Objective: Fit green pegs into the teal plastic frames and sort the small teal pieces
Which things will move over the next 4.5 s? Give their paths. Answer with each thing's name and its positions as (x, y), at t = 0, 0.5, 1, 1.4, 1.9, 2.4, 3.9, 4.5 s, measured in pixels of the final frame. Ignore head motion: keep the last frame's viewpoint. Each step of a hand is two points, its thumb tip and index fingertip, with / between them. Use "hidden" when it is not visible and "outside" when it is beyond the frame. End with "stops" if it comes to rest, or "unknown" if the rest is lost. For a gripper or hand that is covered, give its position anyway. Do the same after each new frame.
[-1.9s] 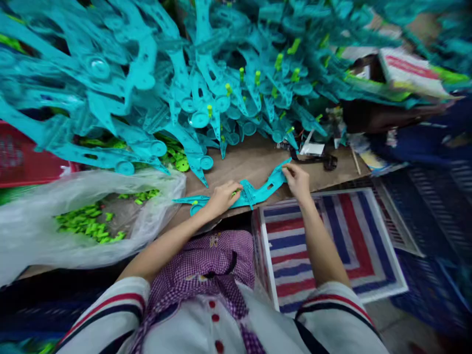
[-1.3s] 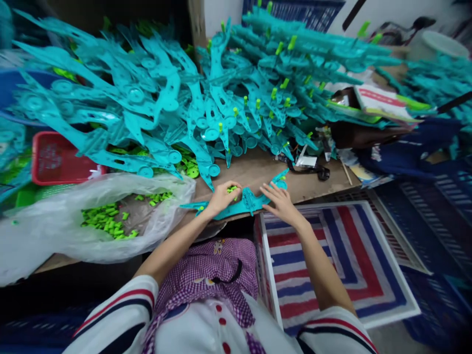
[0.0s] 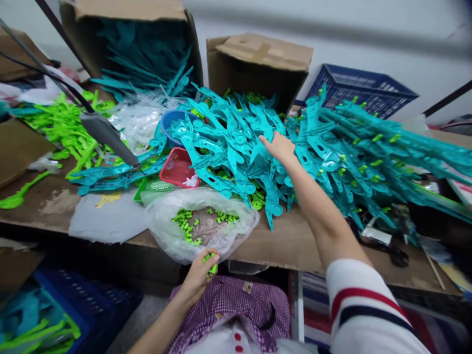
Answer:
teal plastic frame: (271, 148) (274, 112) (309, 279) (316, 267) (321, 280) (312, 263) (304, 253) (298, 250)
handful of green pegs: (211, 263) (195, 235) (207, 238) (237, 253) (235, 259) (244, 247) (250, 252) (303, 237)
small green peg: hidden hidden hidden hidden (254, 234) (265, 246) hidden hidden
left hand: (222, 258)/(217, 259) (204, 227)/(201, 227) (219, 231)/(214, 230) (249, 246)/(242, 243) (244, 245)/(241, 243) (251, 250)/(253, 242) (262, 254)/(257, 235) (326, 250)/(314, 239)
right hand: (264, 141)/(274, 141) (277, 136)/(274, 135) (348, 303)/(340, 300) (330, 271)/(321, 256) (257, 242)/(253, 232) (268, 249)/(267, 247) (256, 252)/(254, 248) (320, 243)/(309, 237)

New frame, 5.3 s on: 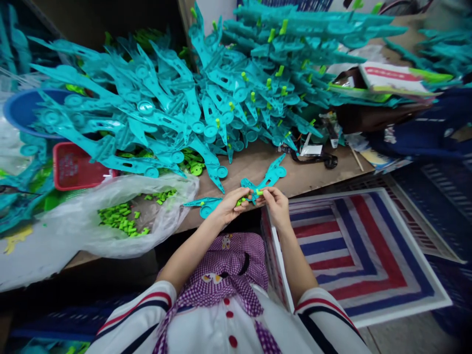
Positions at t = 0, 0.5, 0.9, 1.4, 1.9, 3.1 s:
handful of green pegs: (241, 202) (244, 187) hidden hidden hidden (199, 224)
small green peg: (260, 193) (284, 159) hidden hidden hidden (302, 180)
left hand: (253, 187)/(251, 192) (246, 186)/(249, 185) (248, 192)/(248, 193) (249, 192)/(249, 193) (249, 192)/(248, 193) (215, 218)/(221, 218)
right hand: (262, 189)/(258, 190) (284, 163)/(285, 164) (280, 162)/(282, 164) (279, 161)/(280, 162) (277, 163)/(277, 162) (266, 204)/(259, 197)

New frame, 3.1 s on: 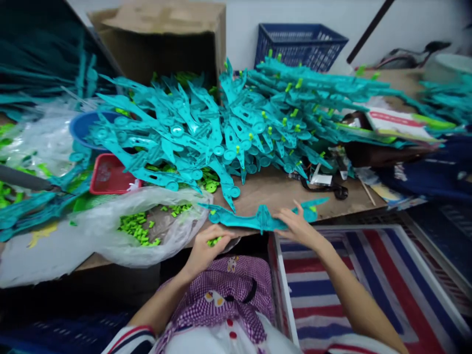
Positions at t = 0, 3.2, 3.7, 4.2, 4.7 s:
teal plastic frame: hidden (238, 237) (238, 237) (259, 218) (260, 217)
handful of green pegs: (214, 241) (179, 252) (178, 237) hidden hidden
small green peg: hidden hidden (196, 203) (225, 218) hidden
left hand: (230, 237)/(235, 237) (184, 238)/(197, 235) (191, 226)/(196, 222) (216, 225)/(218, 218) (216, 224)/(218, 218)
right hand: (277, 228)/(270, 220) (258, 210)/(270, 198) (197, 205)/(193, 195) (225, 221)/(224, 219) (222, 221)/(220, 221)

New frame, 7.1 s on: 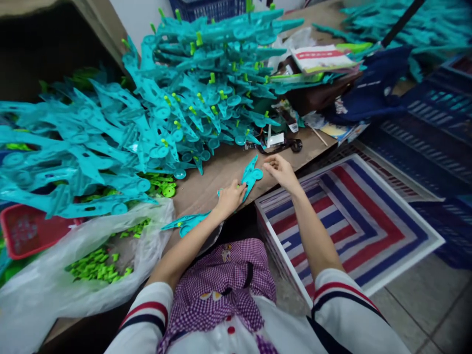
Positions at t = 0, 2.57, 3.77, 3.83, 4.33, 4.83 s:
teal plastic frame: (232, 197) (145, 74) hidden hidden hidden hidden
teal plastic frame: hidden hidden (1, 229) (1, 229) (34, 209) (117, 273)
handful of green pegs: hidden (126, 248) (120, 254) (105, 266) (113, 280) (121, 295)
small green peg: hidden hidden (111, 246) (140, 230) (172, 253) (165, 262)
left hand: (246, 188)/(246, 184) (113, 236)/(125, 235) (120, 244)/(119, 244) (92, 243)/(98, 243) (23, 210)/(8, 231) (133, 276)/(138, 288)
right hand: (262, 161)/(261, 161) (137, 74)/(149, 72) (112, 244)/(120, 241) (131, 230)/(141, 230) (159, 248)/(169, 251) (166, 252)/(168, 258)

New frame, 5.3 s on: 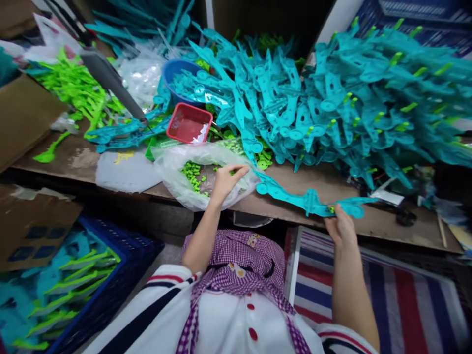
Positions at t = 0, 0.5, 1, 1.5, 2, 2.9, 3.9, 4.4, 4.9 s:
teal plastic frame: (310, 203) (319, 204) stops
small green peg: (332, 209) (343, 212) (349, 206) (288, 180) (281, 191) hidden (274, 186) stops
left hand: (247, 172)/(247, 171) (268, 201)/(267, 197) (273, 209)/(271, 206) (271, 207)/(267, 206) (271, 207)/(268, 206) (271, 207)/(268, 206) (275, 203)/(268, 201) (273, 202)/(269, 197) (284, 190)/(297, 190)
right hand: (335, 200)/(331, 207) (341, 206)/(341, 210) (352, 201)/(347, 207) (288, 179)/(286, 176) (281, 192)/(278, 191) (274, 193)/(271, 192) unknown

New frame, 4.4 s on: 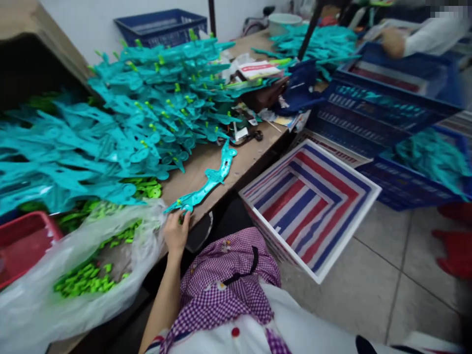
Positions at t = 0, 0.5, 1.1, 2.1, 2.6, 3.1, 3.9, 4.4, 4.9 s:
teal plastic frame: (212, 178) (211, 179) (211, 179) (220, 188) (219, 188) (215, 187) (155, 15) (166, 67) hidden
handful of green pegs: hidden (186, 205) hidden hidden hidden hidden (170, 273) (86, 274) hidden
small green peg: (179, 202) (179, 202) (179, 203) (182, 220) (182, 220) hidden hidden hidden hidden
left hand: (187, 214)/(185, 213) (182, 199)/(188, 191) (205, 171)/(207, 169) (220, 187)/(218, 184) (220, 187)/(219, 183) (192, 180)/(197, 179) (163, 251)/(172, 246) (96, 249)/(112, 251) (67, 190)/(68, 205)

